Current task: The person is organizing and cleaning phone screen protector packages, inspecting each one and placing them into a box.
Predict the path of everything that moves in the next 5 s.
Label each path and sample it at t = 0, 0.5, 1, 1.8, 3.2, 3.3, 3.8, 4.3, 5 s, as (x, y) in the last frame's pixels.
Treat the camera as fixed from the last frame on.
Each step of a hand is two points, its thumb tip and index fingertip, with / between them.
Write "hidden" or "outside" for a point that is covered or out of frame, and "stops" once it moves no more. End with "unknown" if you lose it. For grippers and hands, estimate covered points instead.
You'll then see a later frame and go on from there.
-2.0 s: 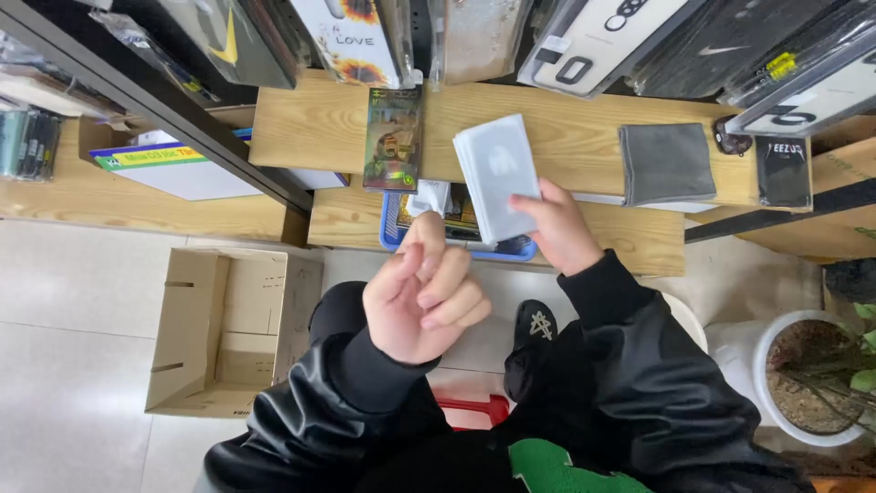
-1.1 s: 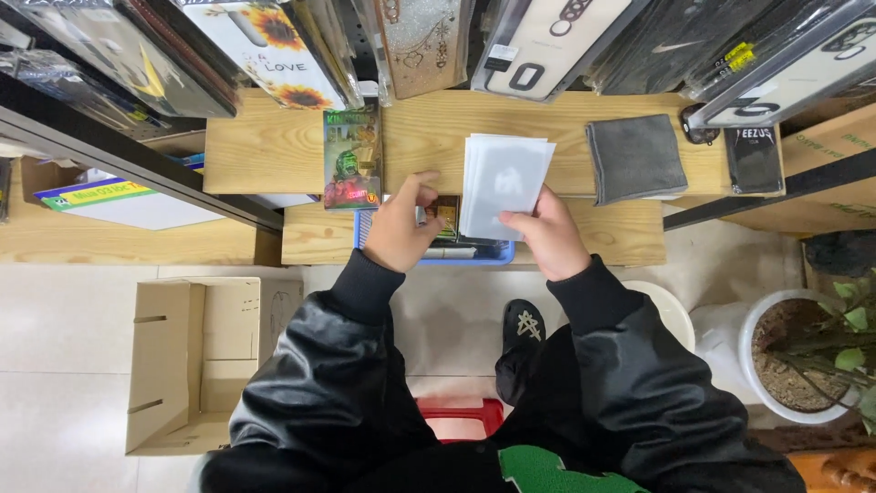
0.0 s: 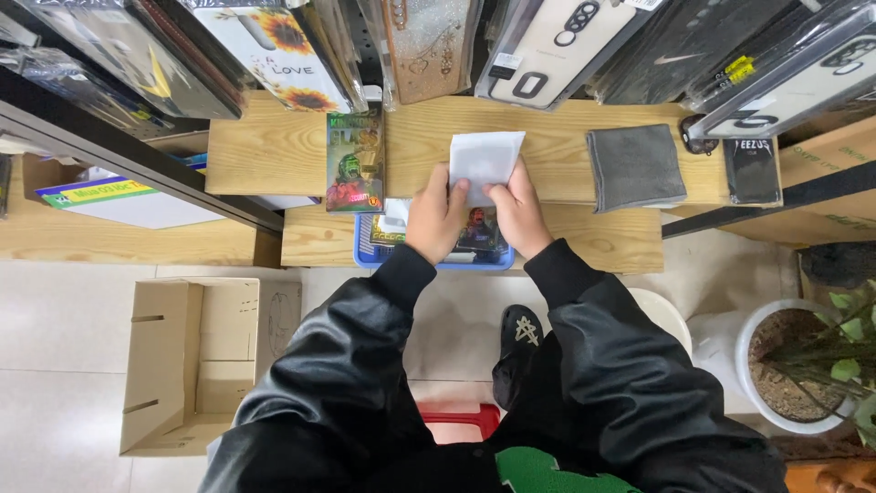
stack of white screen protector sleeves: (485, 166) (452, 220) (455, 239) (462, 233) (467, 217) (467, 216) (469, 214) (464, 223) (503, 222)
left hand: (463, 181)/(460, 179) (430, 225)/(438, 217) (464, 253)/(498, 239) (443, 247)/(470, 242) (441, 226)/(454, 228) (443, 233)/(453, 230) (440, 227)/(444, 195) (455, 240)/(449, 210) (406, 176)/(398, 162)
right hand: (490, 186)/(492, 153) (460, 277)/(457, 281) (454, 287)/(454, 309) (462, 275)/(450, 309) (474, 259)/(451, 282) (474, 260)/(451, 281) (475, 256)/(453, 285) (455, 261)/(477, 270) (468, 247)/(475, 268)

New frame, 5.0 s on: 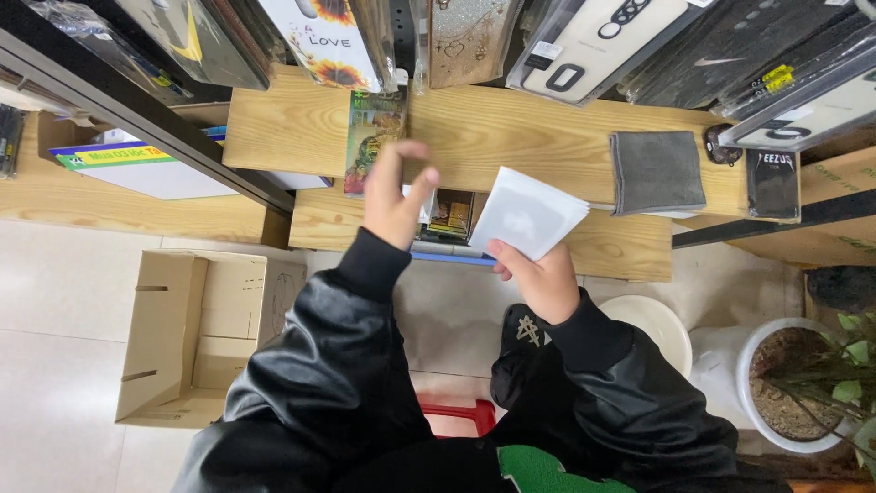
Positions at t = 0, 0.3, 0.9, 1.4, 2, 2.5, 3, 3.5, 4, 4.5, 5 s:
stack of white screen protector sleeves: (527, 215) (544, 211) (612, 188) (587, 206) (628, 204) (580, 221) (545, 224) (512, 234) (509, 228) hidden hidden
holographic green screen protector box: (374, 134) (382, 134) (500, 202) (491, 245) (494, 259) (498, 260) (499, 260) (502, 258) (508, 251) (501, 278) (501, 288)
left hand: (433, 161)/(425, 147) (409, 182)/(359, 126) (485, 272)/(472, 187) (480, 236)/(483, 185) (479, 268)/(495, 215) (485, 268)/(490, 216) (485, 265)/(491, 217) (484, 261)/(493, 212) (487, 252)/(480, 202) (492, 265)/(480, 226) (498, 266)/(472, 198)
right hand: (490, 238)/(494, 259) (498, 231)/(500, 253) (560, 204)/(575, 173) (532, 241)/(554, 201) (561, 230)/(594, 182) (516, 244)/(531, 196) (519, 247)/(525, 222) (523, 236)/(534, 230) (531, 241)/(565, 222) (527, 244)/(539, 228) (534, 245)/(555, 213)

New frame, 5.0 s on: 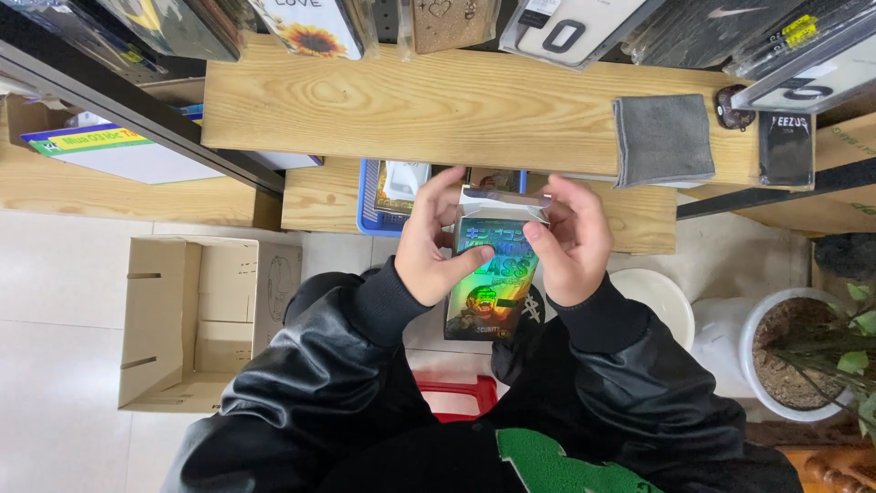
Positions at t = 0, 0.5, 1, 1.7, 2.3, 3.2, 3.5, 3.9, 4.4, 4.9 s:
holographic green screen protector box: (493, 271) (490, 286) (487, 295) (486, 296) (489, 294) (492, 288) (483, 252) (475, 257) (469, 239) (405, 219)
left hand: (491, 247)/(461, 174) (484, 235)/(478, 207) (467, 229)/(496, 229) (444, 226)/(496, 236) (493, 249)/(487, 227) (491, 236)/(484, 230) (481, 222)/(460, 167) (478, 220)/(481, 197) (474, 211)/(452, 153) (390, 248)/(375, 225)
right hand: (529, 223)/(551, 188) (524, 225)/(529, 220) (526, 234)/(511, 237) (519, 247)/(510, 248) (527, 239)/(522, 237) (528, 238)/(528, 227) (513, 225)/(535, 182) (507, 217)/(503, 204) (511, 207)/(511, 194) (555, 192)/(549, 174)

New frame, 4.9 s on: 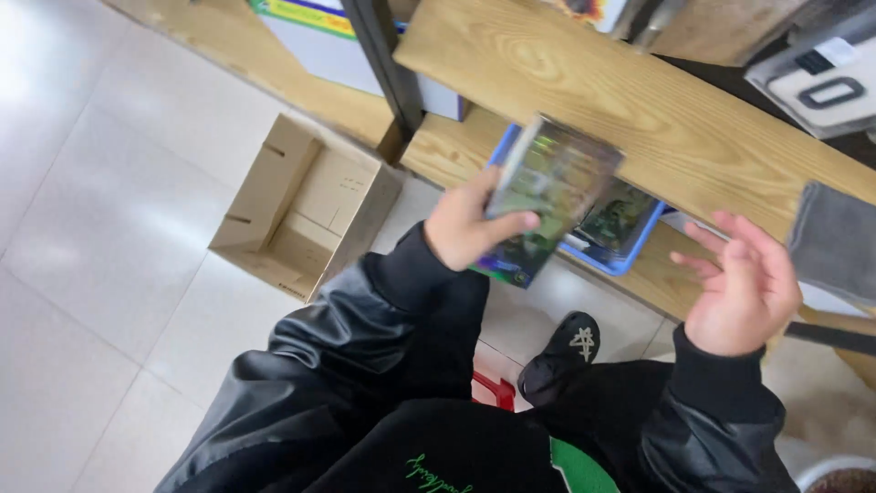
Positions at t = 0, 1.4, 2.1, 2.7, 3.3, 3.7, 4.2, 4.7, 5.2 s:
holographic green screen protector box: (547, 200) (329, 229) (316, 219) (312, 208) (312, 203) (349, 195) stops
open cardboard box: (304, 208) (304, 208) (304, 208) (304, 208) (304, 208) (304, 208) (304, 208) (304, 208) (320, 222)
left hand: (535, 220)/(522, 192) (343, 248)/(331, 248) (334, 250)/(333, 254) (333, 249)/(317, 255) (342, 241)/(323, 253) (357, 248)/(349, 258) (359, 250)/(342, 249) (365, 254)/(364, 250) (390, 243)/(397, 220)
right hand: (734, 242)/(733, 221) (631, 267)/(623, 264) (609, 261)/(606, 257) (609, 266)/(604, 261) (611, 268)/(606, 263) (609, 267)/(604, 262) (611, 266)/(605, 261) (604, 261)/(598, 256) (612, 256)/(604, 252)

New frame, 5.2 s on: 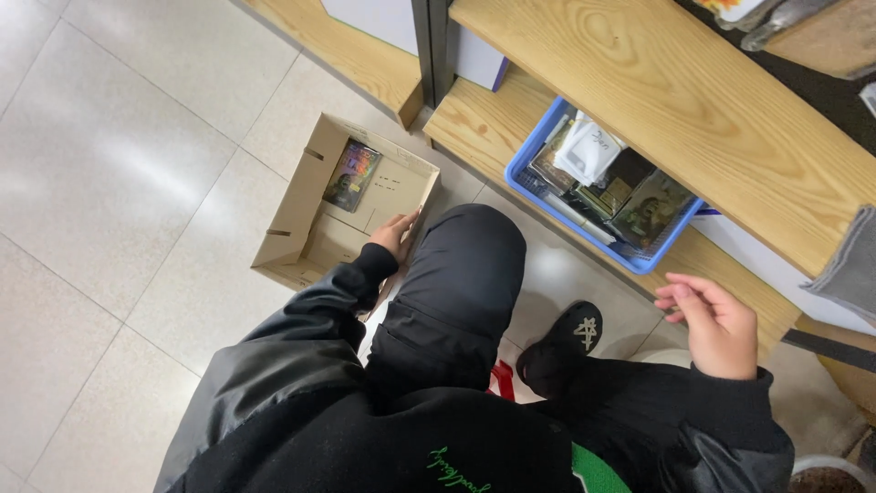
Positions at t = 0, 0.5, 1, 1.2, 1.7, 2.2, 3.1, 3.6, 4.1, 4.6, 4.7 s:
holographic green screen protector box: (649, 211) (649, 211) (649, 211) (649, 211) (645, 224) (620, 214) (628, 221) (625, 246) (648, 268) (664, 256) (645, 253)
open cardboard box: (349, 210) (365, 219) stops
left hand: (411, 233)/(420, 209) (438, 167)/(441, 158) (691, 377)/(666, 364) (659, 379)/(630, 353) (638, 374)/(622, 335) (627, 359)/(621, 324) (626, 365)/(621, 329) (634, 236)/(609, 213) (711, 290)/(707, 195) (701, 277)/(699, 173) (692, 254)/(685, 153)
right hand: (679, 285)/(666, 278) (702, 290)/(693, 279) (657, 272)/(664, 279) (655, 253)/(670, 245) (641, 224)/(682, 224) (636, 221)/(646, 219) (623, 229)/(654, 219) (635, 286)/(632, 264) (628, 328)/(652, 286) (760, 302)/(763, 280) (833, 307)/(839, 302)

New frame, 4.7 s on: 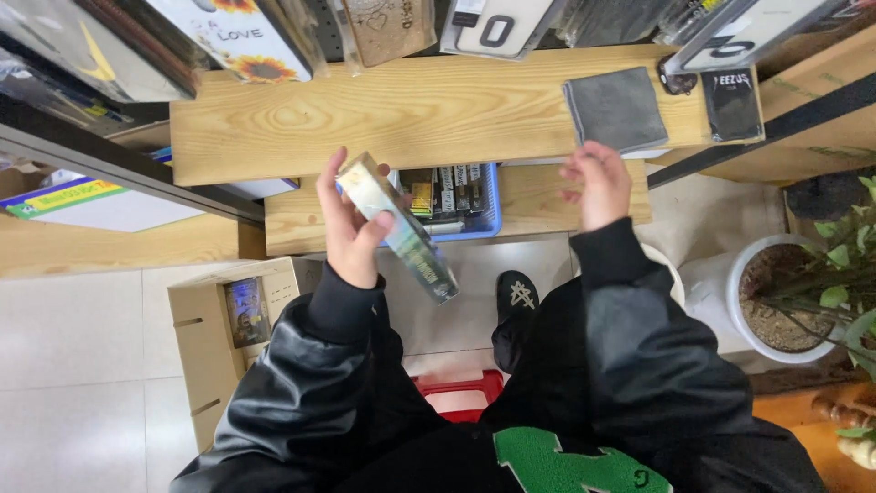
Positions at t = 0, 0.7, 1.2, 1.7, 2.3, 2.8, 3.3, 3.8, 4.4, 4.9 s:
holographic green screen protector box: (398, 229) (387, 244) (396, 244) (389, 232) (448, 283) (395, 227) (449, 288) (394, 228) (432, 244) (450, 287)
folded gray cleaning cloth: (616, 112) (618, 135) (403, 251) (399, 310) (472, 185) (406, 302) (455, 201) (444, 235) (426, 257) (454, 207)
left hand: (396, 214)/(345, 154) (350, 203)/(370, 158) (350, 179)/(387, 155) (345, 215)/(378, 153) (449, 236)/(464, 188) (355, 195)/(359, 149) (446, 237)/(455, 190) (348, 190)/(360, 152) (402, 215)/(427, 174) (443, 235)/(458, 195)
right hand: (580, 156)/(587, 147) (623, 156)/(632, 166) (431, 287)/(431, 289) (399, 374)/(374, 315) (486, 218)/(480, 156) (395, 359)/(376, 301) (466, 237)/(461, 170) (462, 295)/(437, 221) (428, 322)/(406, 254) (466, 246)/(462, 174)

